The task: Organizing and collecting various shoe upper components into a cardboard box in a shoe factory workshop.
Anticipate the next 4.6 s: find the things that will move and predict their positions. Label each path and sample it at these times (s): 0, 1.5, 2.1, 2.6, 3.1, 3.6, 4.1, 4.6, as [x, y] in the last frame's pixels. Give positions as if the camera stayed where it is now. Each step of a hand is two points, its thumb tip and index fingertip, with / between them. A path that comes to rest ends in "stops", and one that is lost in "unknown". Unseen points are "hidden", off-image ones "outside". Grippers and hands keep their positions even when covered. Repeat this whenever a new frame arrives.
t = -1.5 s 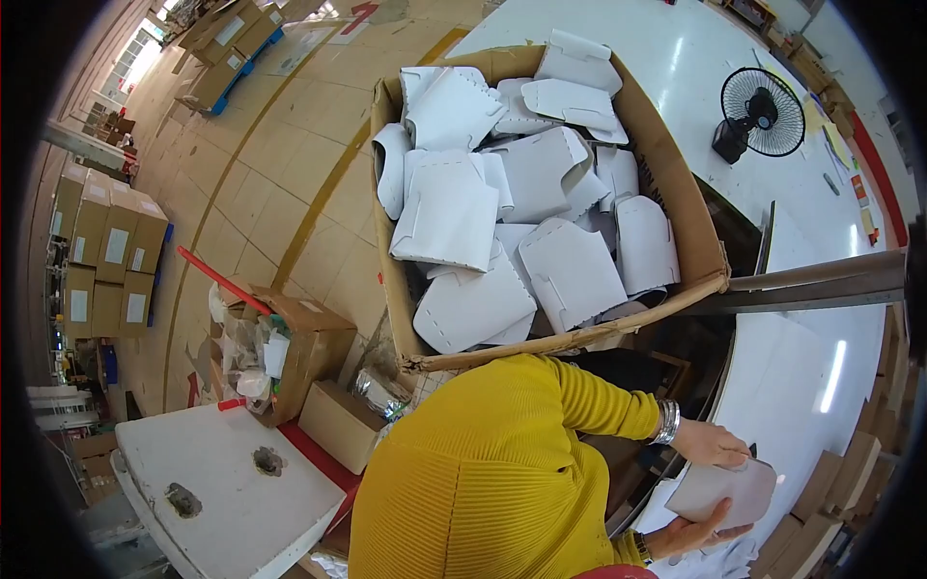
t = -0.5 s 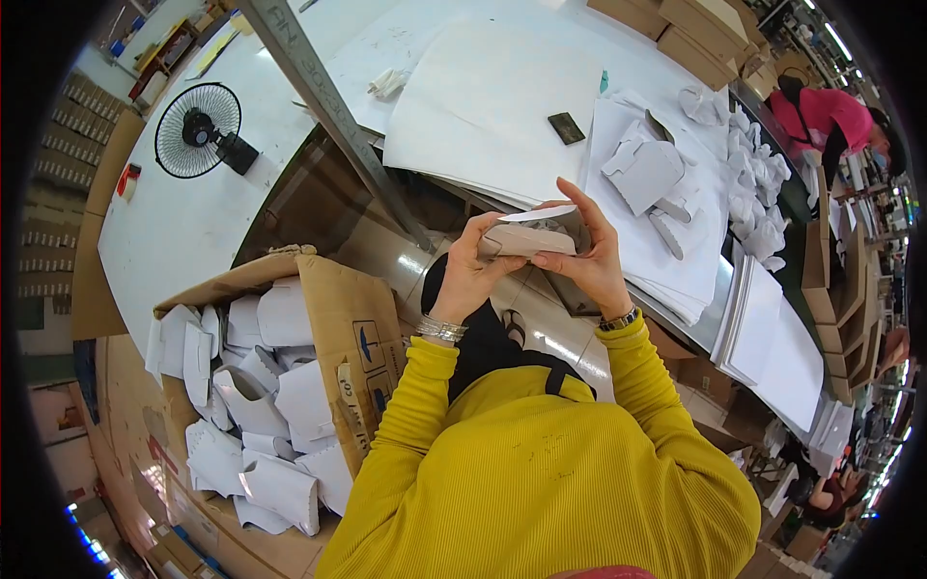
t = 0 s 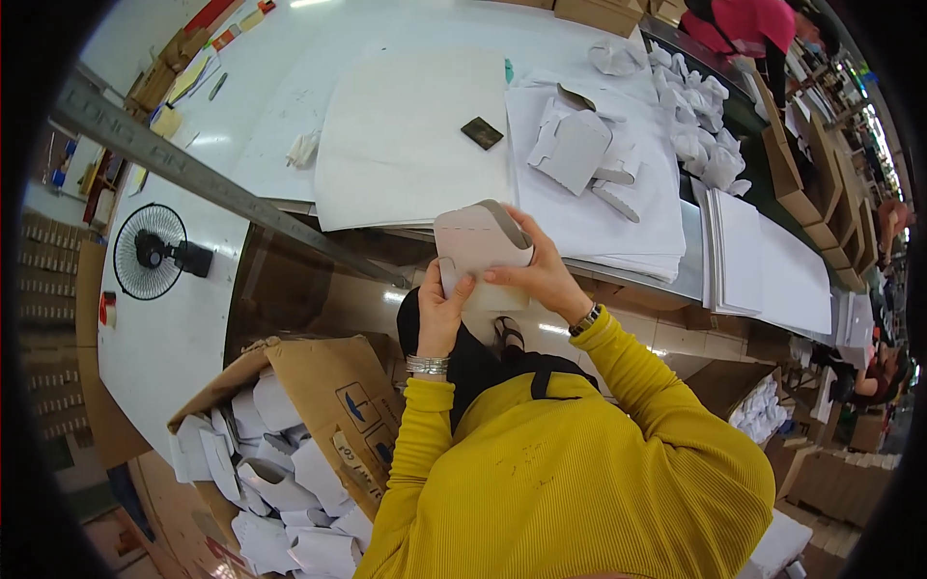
white cardboard shoe insert: [481, 243] [456, 244] [451, 261] [662, 174] hidden hidden hidden [623, 120]
small dark rectangular pad: [482, 133] [482, 133] [482, 133] [482, 133] [482, 133] [482, 133] [466, 128] [437, 113]
left hand: [475, 275]/[465, 259] [404, 247]/[447, 222] [392, 257]/[430, 233] [455, 202]/[440, 187] [137, 334]/[128, 308] [278, 441]/[262, 435] [308, 252]/[298, 230] [430, 185]/[379, 147]
right hand: [490, 267]/[499, 217] [480, 287]/[484, 247] [480, 311]/[503, 299] [671, 182]/[667, 181] [616, 113]/[611, 109] [375, 180]/[375, 168] [463, 141]/[463, 116] [437, 126]/[446, 119]

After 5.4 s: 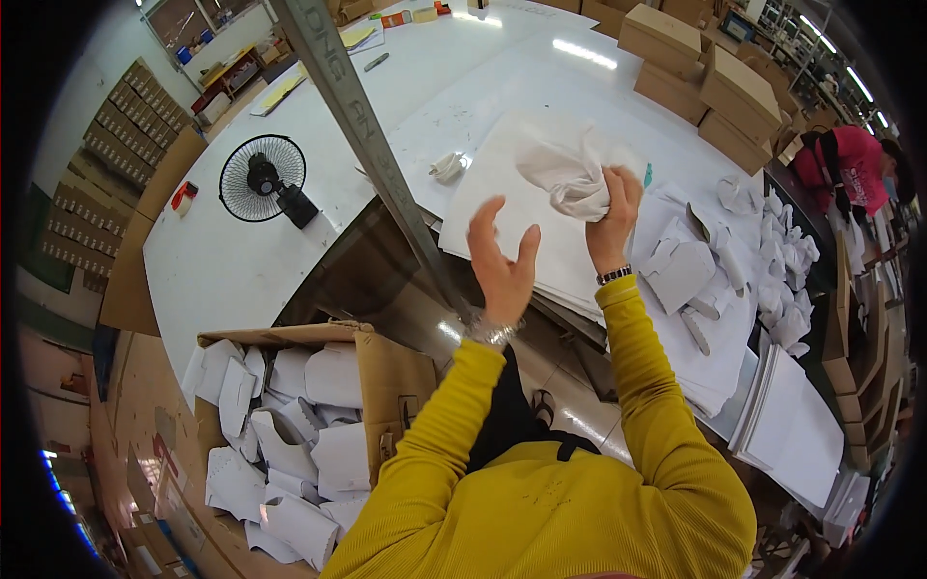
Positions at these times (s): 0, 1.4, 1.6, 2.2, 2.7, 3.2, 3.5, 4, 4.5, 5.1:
white cardboard shoe insert: [335, 376] [335, 376] [335, 376] [335, 376] [335, 376] [335, 376] [335, 376] [330, 369] [324, 338] [335, 341]
white tissue paper sheet: [569, 171] [541, 238] [543, 271] [540, 278] [574, 247] [579, 236] [515, 261] [472, 278] [374, 354] [368, 304]
left hand: [541, 229]/[511, 198] [516, 265]/[521, 252] [512, 250]/[538, 269] [528, 240]/[520, 242] [560, 282]/[558, 247] [325, 347]/[311, 312] [327, 385]/[305, 379] [312, 386]/[300, 369] [348, 366]/[285, 312] [366, 362]/[302, 313]
right hand: [580, 200]/[593, 169] [545, 257]/[556, 257] [561, 252]/[559, 262] [529, 325]/[534, 263] [559, 278]/[565, 259] [559, 271]/[557, 252] [494, 300]/[496, 274] [453, 325]/[454, 291] [366, 387]/[352, 356] [346, 337]/[345, 317]

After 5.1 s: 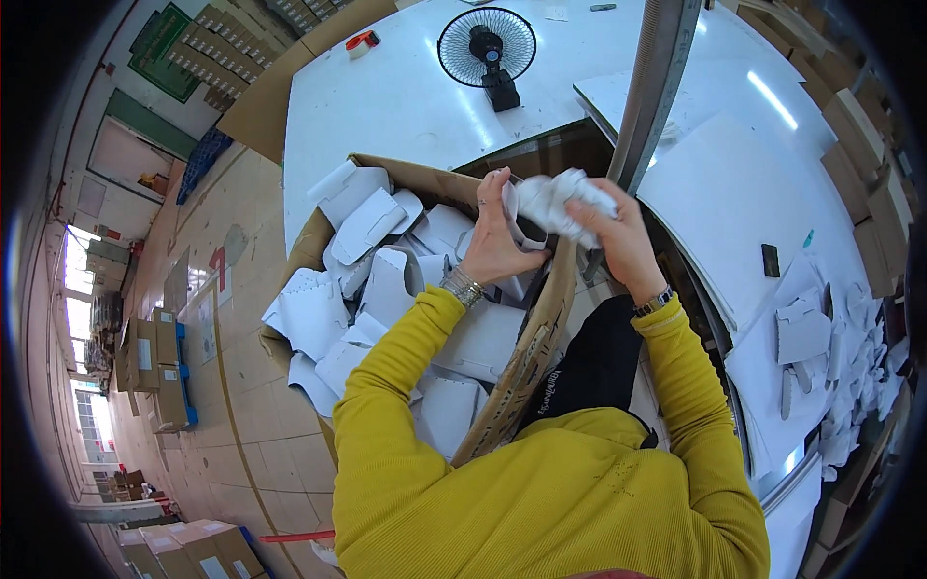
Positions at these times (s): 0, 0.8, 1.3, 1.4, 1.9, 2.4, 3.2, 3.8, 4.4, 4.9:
white cardboard shoe insert: [521, 217] [518, 212] [521, 221] [521, 222] [513, 222] [505, 176] [674, 199] [716, 224] [781, 275] [789, 367]
white tissue paper sheet: [562, 203] [544, 213] [532, 207] [541, 204] [534, 214] [581, 175] [732, 247] [760, 280] hidden hidden
left hand: [541, 252]/[512, 172] [546, 250]/[506, 184] [551, 251]/[512, 193] [551, 249]/[509, 192] [526, 250]/[485, 191] [483, 195]/[468, 158] [657, 160]/[642, 155] [719, 190]/[694, 174] [774, 239]/[761, 202] [797, 335]/[791, 312]
right hand: [570, 211]/[570, 195] [539, 219]/[550, 211] [538, 221]/[545, 191] [540, 214]/[545, 182] [542, 221]/[546, 203] [569, 179]/[568, 155] [728, 264]/[740, 227] [747, 276]/[759, 258] [799, 338]/[803, 326] [793, 432]/[804, 416]

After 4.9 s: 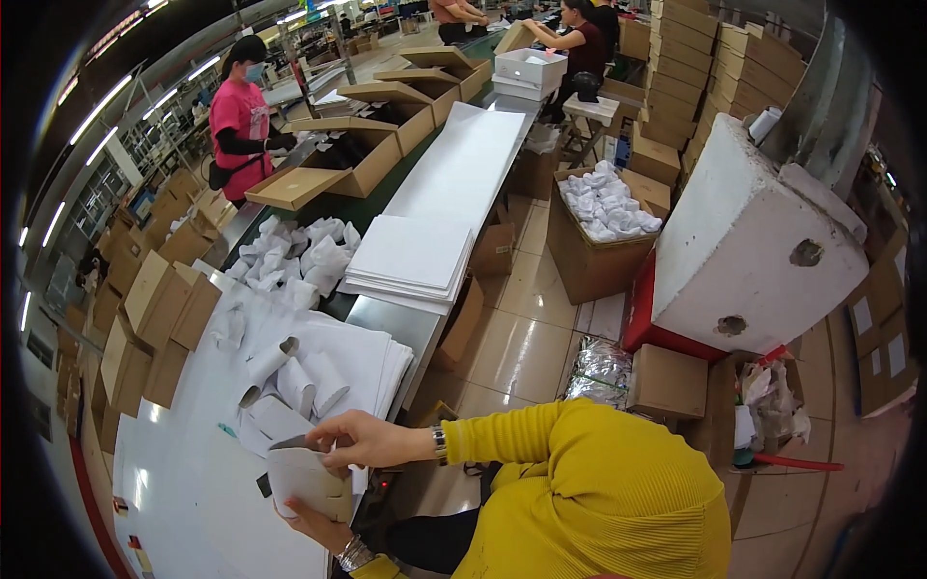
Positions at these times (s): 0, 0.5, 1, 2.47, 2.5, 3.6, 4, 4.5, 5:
white cardboard shoe insert: [309, 482] [328, 467] [327, 447] [345, 484] [346, 480] [365, 481] [360, 479] [359, 457] [356, 467]
left hand: [285, 500]/[279, 484] [303, 487]/[289, 479] [320, 474]/[308, 465] [364, 499]/[350, 492] [365, 496]/[352, 489] [349, 491]/[343, 481] [346, 497]/[346, 482] [345, 482]/[351, 459] [355, 493]/[342, 484]
right hand: [334, 464]/[317, 454] [388, 479]/[347, 465] [357, 431]/[348, 384] [374, 493]/[365, 479] [375, 491]/[365, 477] [376, 484]/[354, 458] [379, 485]/[354, 444] [376, 486]/[339, 434] [369, 468]/[351, 429]

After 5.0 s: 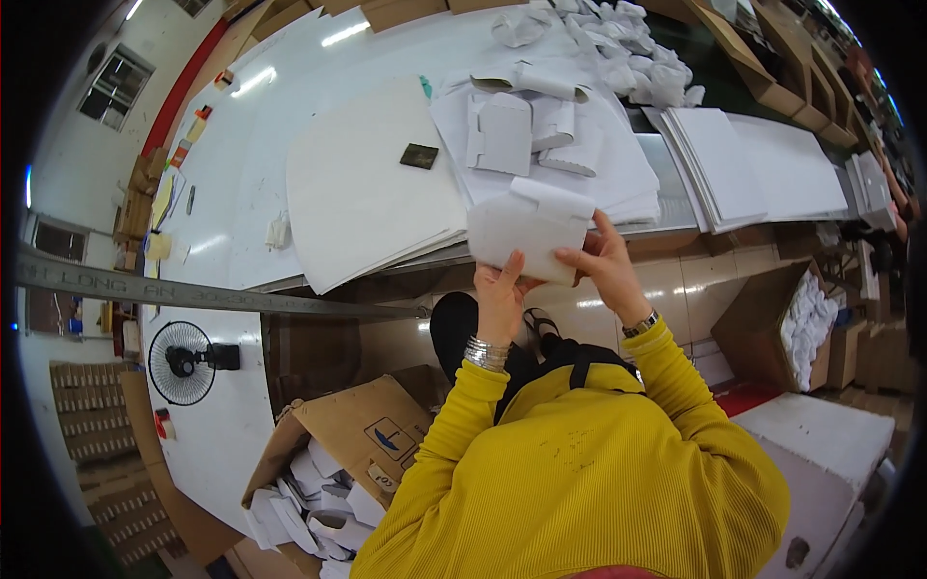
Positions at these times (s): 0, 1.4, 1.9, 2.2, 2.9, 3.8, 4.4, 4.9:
white cardboard shoe insert: [529, 232] [494, 86] stops
white cardboard shoe insert: hidden hidden [357, 495] [357, 495] [357, 495] [357, 495] [360, 492] [292, 443]
white tissue paper sheet: [369, 181] [343, 177] [322, 221] [320, 148] [321, 244] [295, 442] [282, 442] [255, 478]
small dark rectangular pad: [419, 156] [360, 222] hidden hidden hidden [428, 144] stops
left hand: [517, 252]/[506, 231] [390, 228]/[336, 216] [360, 220]/[343, 208] [329, 224]/[286, 241] [333, 178]/[328, 168] [219, 390]/[267, 337] [380, 512]/[313, 524] [317, 482]/[224, 507]
right hand: [559, 252]/[575, 206] [379, 233]/[372, 227] [380, 207]/[340, 166] [353, 141]/[338, 122] [287, 247]/[254, 212] [326, 396]/[274, 400] [304, 411]/[280, 393] [280, 457]/[245, 420]

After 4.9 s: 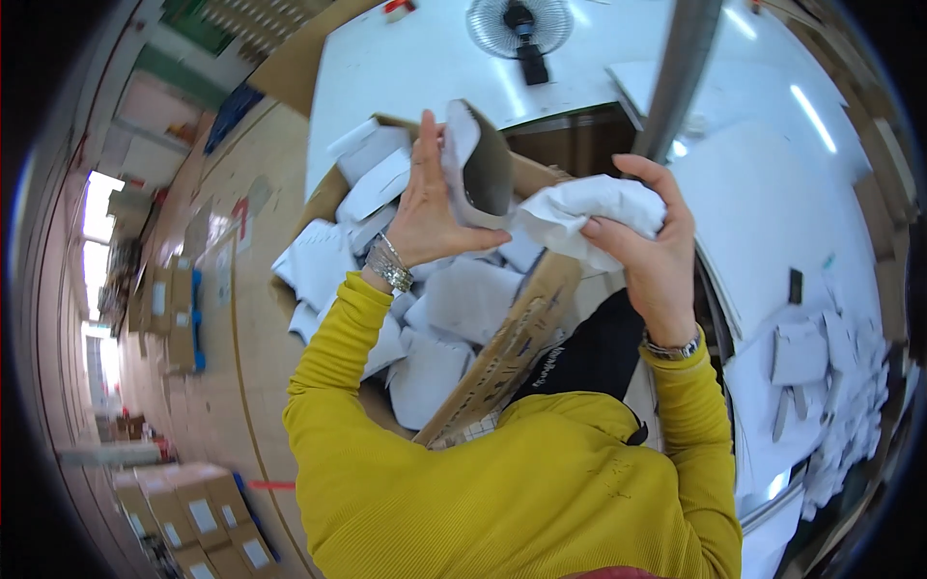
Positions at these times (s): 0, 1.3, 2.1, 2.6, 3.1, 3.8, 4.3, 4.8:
white cardboard shoe insert: [477, 166] [741, 298] [762, 310] [773, 331] [772, 326] [765, 334] [763, 324] [748, 312]
white tissue paper sheet: [591, 213] [805, 356] [816, 366] [818, 373] [821, 380] [822, 392] [817, 388] [799, 368]
left hand: [499, 239]/[422, 113] [768, 321]/[789, 274] [791, 327]/[806, 287] [812, 333]/[829, 319] [795, 316]/[796, 301] [789, 335]/[809, 311] [786, 332]/[799, 306] [778, 314]/[783, 298]
right hand: [590, 226]/[614, 165] [801, 362]/[814, 367] [814, 371]/[823, 378] [787, 354]/[780, 339] [809, 384]/[824, 402] [806, 393]/[827, 424] [799, 389]/[820, 426] [773, 374]/[799, 407]

